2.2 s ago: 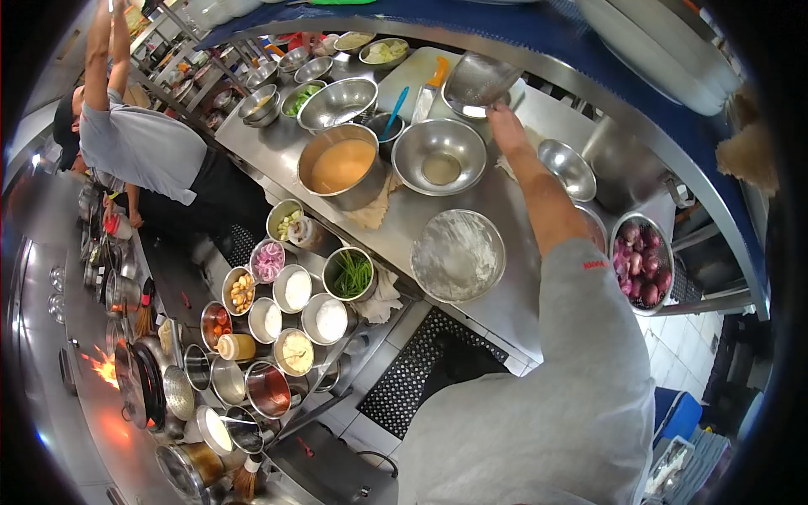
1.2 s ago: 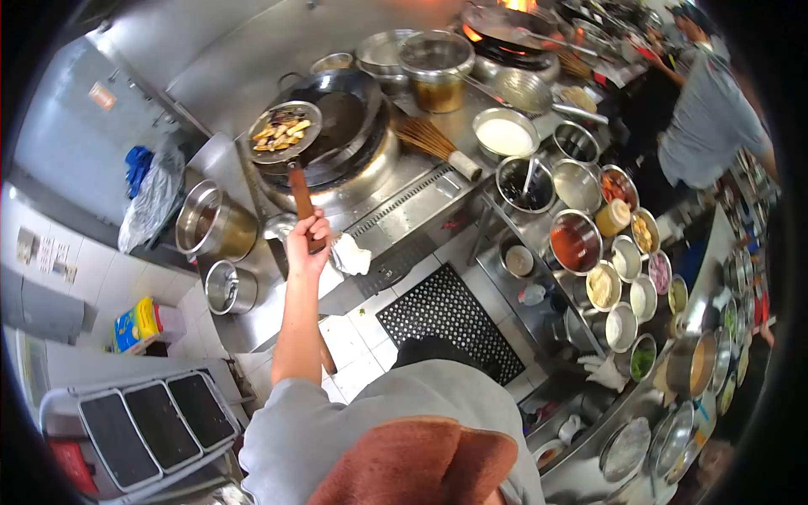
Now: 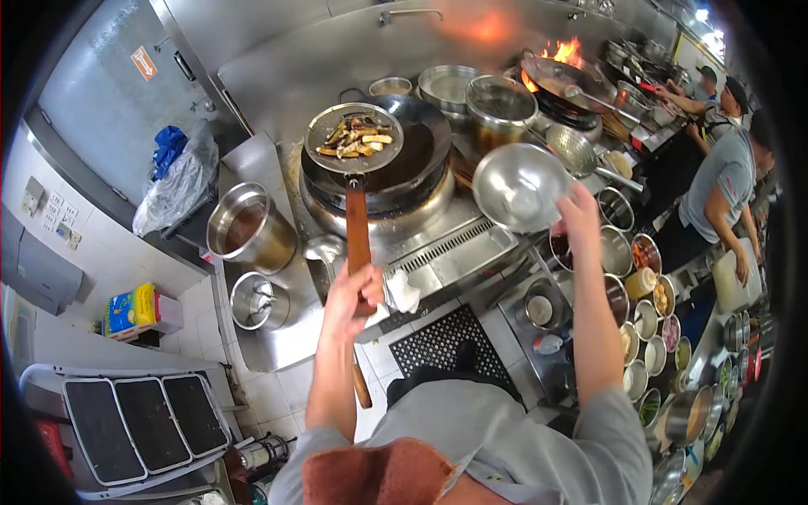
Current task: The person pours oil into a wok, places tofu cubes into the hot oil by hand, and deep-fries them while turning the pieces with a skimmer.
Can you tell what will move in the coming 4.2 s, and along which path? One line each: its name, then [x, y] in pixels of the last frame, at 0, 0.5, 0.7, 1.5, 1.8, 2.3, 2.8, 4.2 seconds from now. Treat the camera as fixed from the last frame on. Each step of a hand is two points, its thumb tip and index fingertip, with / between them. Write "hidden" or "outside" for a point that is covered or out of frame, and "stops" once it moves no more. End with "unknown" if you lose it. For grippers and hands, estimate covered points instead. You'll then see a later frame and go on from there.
wooden-handled mesh skimmer: [355, 140] [374, 87] [383, 81] [338, 134] [331, 132] [321, 129] [311, 127] hidden
small steel bowl: [521, 188] [418, 109] [427, 111] [614, 278] [675, 480] hidden hidden hidden
left hand: [370, 268]/[371, 253] [396, 258]/[388, 248] [385, 258]/[378, 243] [378, 265]/[376, 245] [469, 231]/[472, 222] [412, 185]/[417, 176] [347, 219]/[348, 219] [385, 126]/[393, 124]
right hand: [558, 199]/[558, 194] [437, 110]/[441, 112] [446, 117]/[452, 123] [621, 303]/[624, 300] outside unknown

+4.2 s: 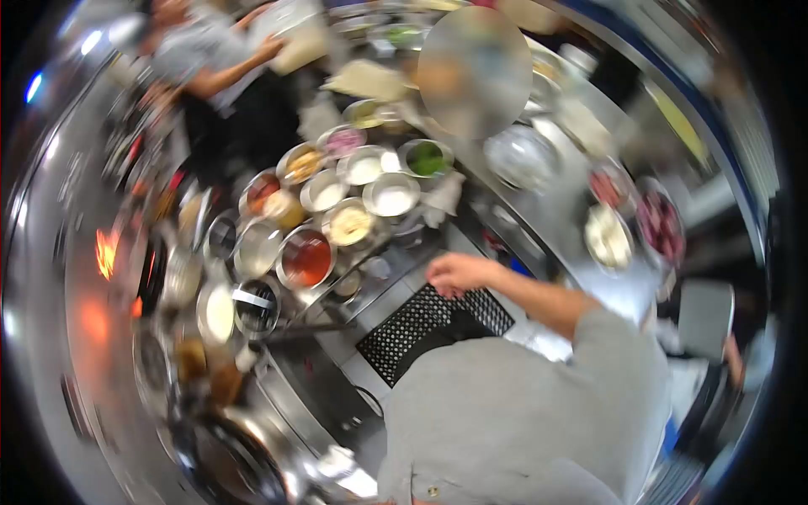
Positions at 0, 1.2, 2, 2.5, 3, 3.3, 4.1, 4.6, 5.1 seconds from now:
wooden-handled mesh skimmer: hidden [146, 367] [206, 463] [217, 465] stops
round fine-mesh sieve: [153, 363] [153, 363] [212, 463] [212, 453] [218, 461] stops
stained steel pot with a little oil: [171, 361] [171, 361] [171, 361] [171, 361] [166, 360] [169, 359] [206, 484] outside outside
white cloth: [336, 462] [336, 462] [326, 470] [208, 492] [172, 386] [175, 385] outside outside outside
left hand: outside/[198, 503] [245, 438]/[251, 440] [316, 476]/[316, 471] [191, 494]/[193, 480] [160, 383]/[171, 381] [169, 382]/[171, 380] unknown
right hand: [431, 286]/[427, 286] [166, 359]/[168, 367] [194, 435]/[196, 437] [195, 431]/[211, 445] [219, 376]/[229, 386] [201, 351]/[207, 359] unknown

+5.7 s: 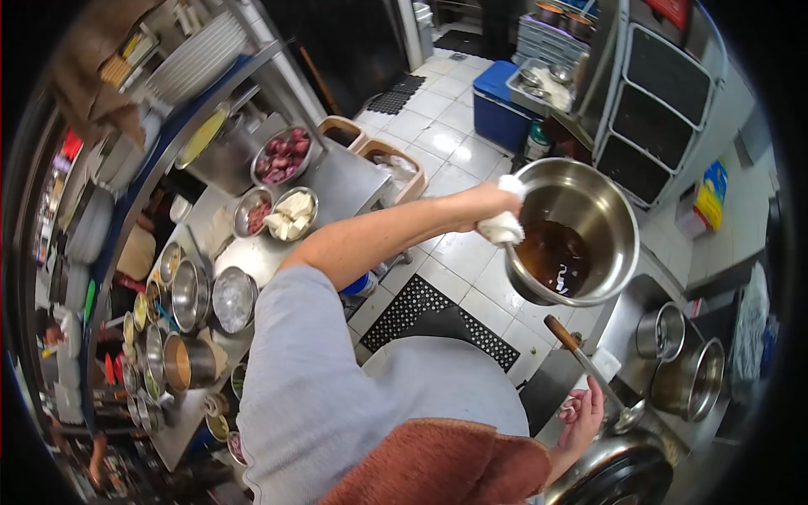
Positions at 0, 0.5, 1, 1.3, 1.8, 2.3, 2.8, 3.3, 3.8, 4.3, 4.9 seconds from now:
stained steel pot with a little oil: [568, 234] [389, 155] [332, 154] stops
steel pot full of oil: [689, 380] [689, 380] [689, 380] [689, 380] [689, 380] [692, 383] [687, 382] [684, 394] [697, 418] hidden outside
white cloth: [504, 212] [328, 168] [289, 180] [279, 178] [579, 216] [704, 347] [699, 346] [705, 358] [718, 372] hidden outside
left hand: [517, 211]/[517, 213] [336, 163]/[339, 164] [294, 173]/[298, 174] [273, 159]/[283, 168] [592, 219]/[591, 208] [710, 354]/[705, 348] [701, 351]/[699, 351] [706, 365]/[704, 363] [717, 381]/[715, 378] unknown
right hand: [591, 391]/[591, 378] [538, 290]/[537, 280] [522, 276]/[520, 267] [543, 305]/[541, 294] [579, 414]/[581, 398] [604, 438]/[607, 430] [604, 437]/[605, 430] [637, 449]/[636, 442] [683, 458]/[684, 447] unknown

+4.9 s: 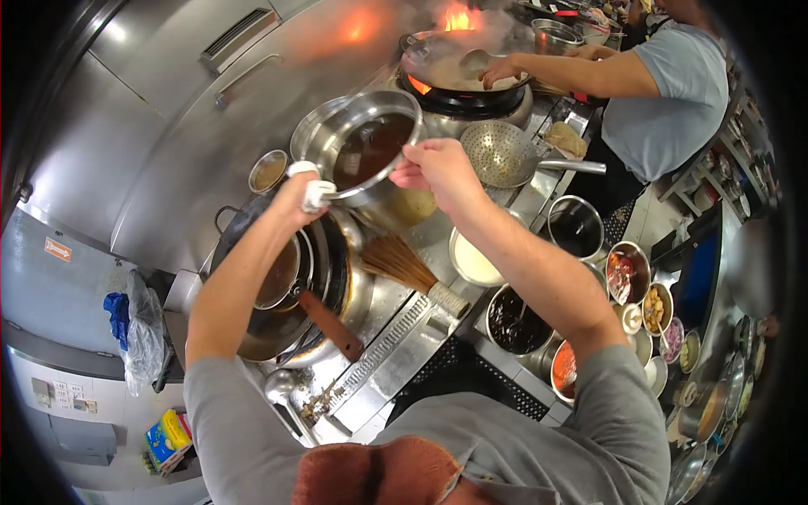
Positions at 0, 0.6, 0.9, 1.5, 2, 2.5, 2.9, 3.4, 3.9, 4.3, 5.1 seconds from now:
wooden-handled mesh skimmer: [278, 271] [278, 271] [278, 271] [278, 271] [278, 271] [278, 271] [278, 271] [278, 271] [278, 271] [278, 271] [260, 278]
round fine-mesh sieve: [290, 271] [290, 271] [290, 271] [290, 271] [290, 271] [290, 271] [290, 271] [290, 271] [290, 271] [290, 271] [272, 278]
stained steel pot with a little oil: outside outside outside outside outside outside outside hidden [240, 457] [164, 362] [217, 388]
steel pot full of oil: [369, 154] [405, 165] stops
white cloth: [312, 187] [360, 185] [237, 377] outside outside outside outside outside outside [154, 423] [215, 426]
left hand: [318, 175]/[319, 175] [358, 174]/[366, 181] [231, 384]/[235, 330] outside/[507, 503] unknown
right hand: [405, 146]/[400, 158] [450, 155]/[447, 160] [546, 290]/[529, 288] outside unknown

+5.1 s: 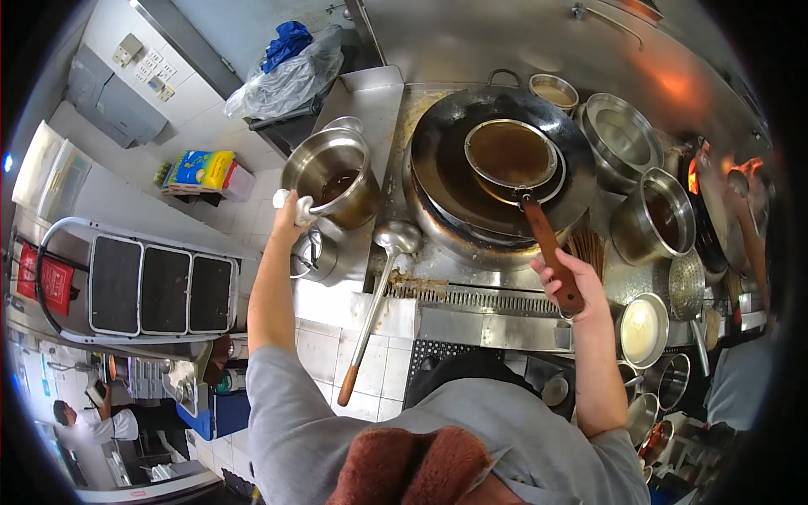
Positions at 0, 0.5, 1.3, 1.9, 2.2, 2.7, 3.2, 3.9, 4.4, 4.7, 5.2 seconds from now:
wooden-handled mesh skimmer: [510, 155] [518, 125] [340, 123] [315, 150] stops
round fine-mesh sieve: [519, 167] [529, 145] [339, 145] [321, 161] stops
white cloth: [297, 207] [266, 280] [262, 389] [388, 368] [435, 319] stops
steel bowl of tofu: outside outside outside outside outside outside outside outside outside outside [473, 402]
left hand: [293, 191]/[300, 195] [263, 270]/[265, 259] [264, 388]/[259, 369] [403, 375]/[397, 355] [450, 327]/[437, 305] [481, 366]/[481, 340] outside outside outside [465, 496]/[478, 497] [444, 401]/[451, 401]
right hand: [558, 251]/[544, 254] [556, 245]/[546, 235] [301, 285]/[307, 281] [389, 360]/[388, 328] [507, 443]/[523, 423] outside outside outside outside outside [475, 407]/[484, 383]

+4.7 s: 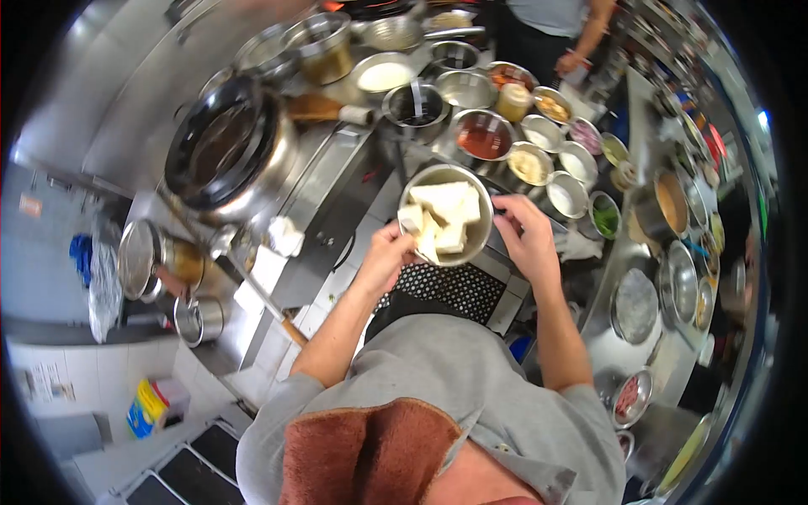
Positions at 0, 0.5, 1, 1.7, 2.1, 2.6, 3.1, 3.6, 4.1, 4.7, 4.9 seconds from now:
steel bowl of tofu: [446, 216] [289, 194] [248, 155] [244, 182] [242, 183] [238, 197] [248, 191] [249, 187] [249, 184] [243, 192] [241, 192]
white tofu piece: hidden [245, 181] [207, 114] [214, 114] [209, 164] [207, 179] [210, 165] [242, 101] [172, 139] stops
white tofu piece: hidden hidden hidden hidden hidden hidden hidden hidden [231, 176] [247, 119] [199, 138]
left hand: [414, 242]/[424, 229] [286, 223]/[287, 216] [251, 181]/[251, 173] [251, 208]/[249, 198] [247, 208]/[247, 198] [244, 223]/[243, 212] [254, 217]/[252, 207] [256, 215]/[253, 205] [252, 209]/[253, 200] [249, 216]/[249, 206] [250, 214]/[249, 208]
right hand: [502, 220]/[499, 202] [286, 191]/[266, 176] [222, 111]/[219, 111] [216, 104]/[218, 115] [233, 171]/[233, 165] [237, 176]/[227, 178] [236, 170]/[236, 172] [241, 93]/[240, 85] [245, 180]/[235, 175] [249, 117]/[247, 122] [217, 161]/[209, 168]

